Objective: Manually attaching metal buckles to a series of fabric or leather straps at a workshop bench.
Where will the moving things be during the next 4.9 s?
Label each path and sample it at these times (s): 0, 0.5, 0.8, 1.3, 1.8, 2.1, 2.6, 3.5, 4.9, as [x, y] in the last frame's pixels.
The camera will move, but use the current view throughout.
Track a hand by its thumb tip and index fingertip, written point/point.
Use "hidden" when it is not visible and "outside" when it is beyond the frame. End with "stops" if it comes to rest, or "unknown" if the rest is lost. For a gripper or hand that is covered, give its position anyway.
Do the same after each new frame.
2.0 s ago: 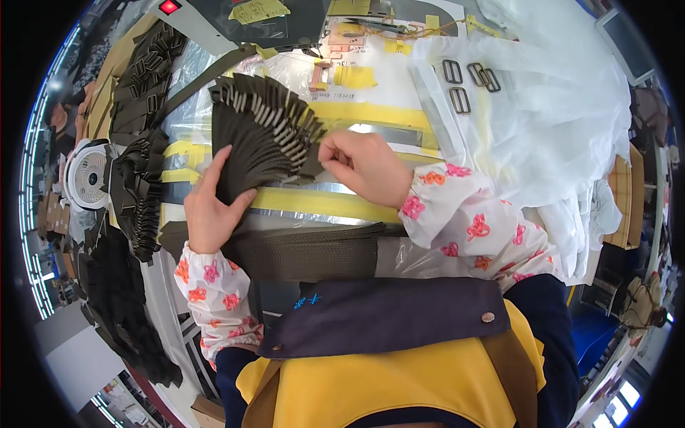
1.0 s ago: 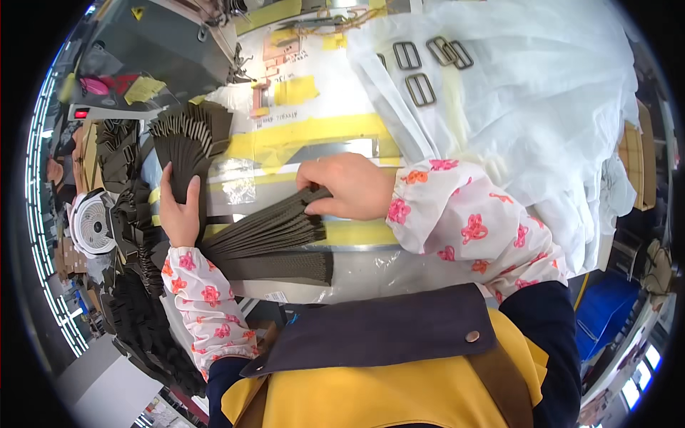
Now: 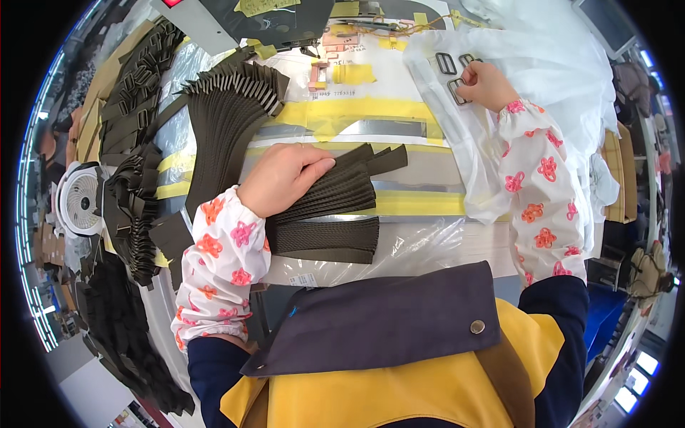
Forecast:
metal slider buckle: [458, 92] [368, 141] [364, 144] [331, 176] [299, 145] [301, 170] [297, 148] hidden hidden
metal slider buckle: [468, 60] [468, 60] [468, 60] [468, 60] [468, 60] [468, 60] [468, 60] [479, 55] [297, 166]
olive webbing strap: hidden [352, 178] [326, 155] [353, 167] [309, 163] [306, 178] [287, 155] hidden hidden
olive webbing strap: hidden hidden hidden hidden hidden hidden hidden [374, 190] [291, 174]
left hand: [330, 164]/[330, 159] [337, 182]/[336, 180] [309, 145]/[310, 142] [315, 155]/[323, 148] [295, 159]/[289, 158] [294, 167]/[286, 163] [292, 167]/[289, 148] [361, 194]/[356, 187] [280, 167]/[274, 166]
right hand: [461, 88]/[467, 83] [361, 137]/[368, 136] [358, 130]/[356, 137] [344, 157]/[343, 158] [315, 149]/[320, 151] [313, 165]/[319, 159] [309, 141]/[311, 134] [484, 59]/[492, 58] [302, 162]/[305, 162]

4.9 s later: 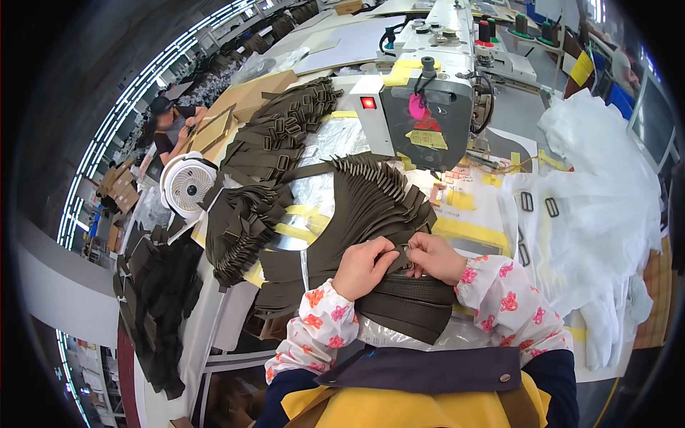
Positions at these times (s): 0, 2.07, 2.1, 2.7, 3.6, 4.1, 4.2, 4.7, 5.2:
metal slider buckle: [527, 201] [446, 253] [444, 256] [415, 248] hidden hidden hidden hidden hidden
left hand: [392, 253]/[388, 251] [417, 249]/[420, 249] [416, 248]/[419, 248] [409, 258]/[407, 254] [415, 242]/[409, 236] [431, 264]/[424, 260] [430, 272]/[422, 269] [441, 284]/[435, 280] [442, 289]/[438, 282]
right hand: [405, 255]/[407, 255] [438, 242]/[433, 242] [438, 242]/[431, 241] [409, 245]/[413, 241] [420, 253]/[421, 251] [544, 200]/[547, 195] [545, 201]/[549, 195] [555, 207]/[559, 201] [564, 207]/[566, 206]

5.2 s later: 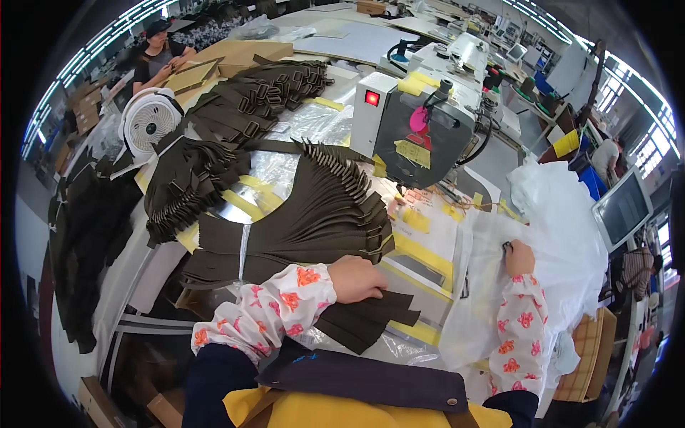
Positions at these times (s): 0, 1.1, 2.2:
metal slider buckle: [507, 247] [377, 260] [393, 258]
olive webbing strap: [394, 301] [390, 265] [385, 257]
left hand: [377, 296]/[374, 289] [368, 261]/[375, 243] [350, 261]/[355, 240]
right hand: [508, 248]/[510, 247] [385, 267]/[378, 261] [374, 258]/[378, 255]

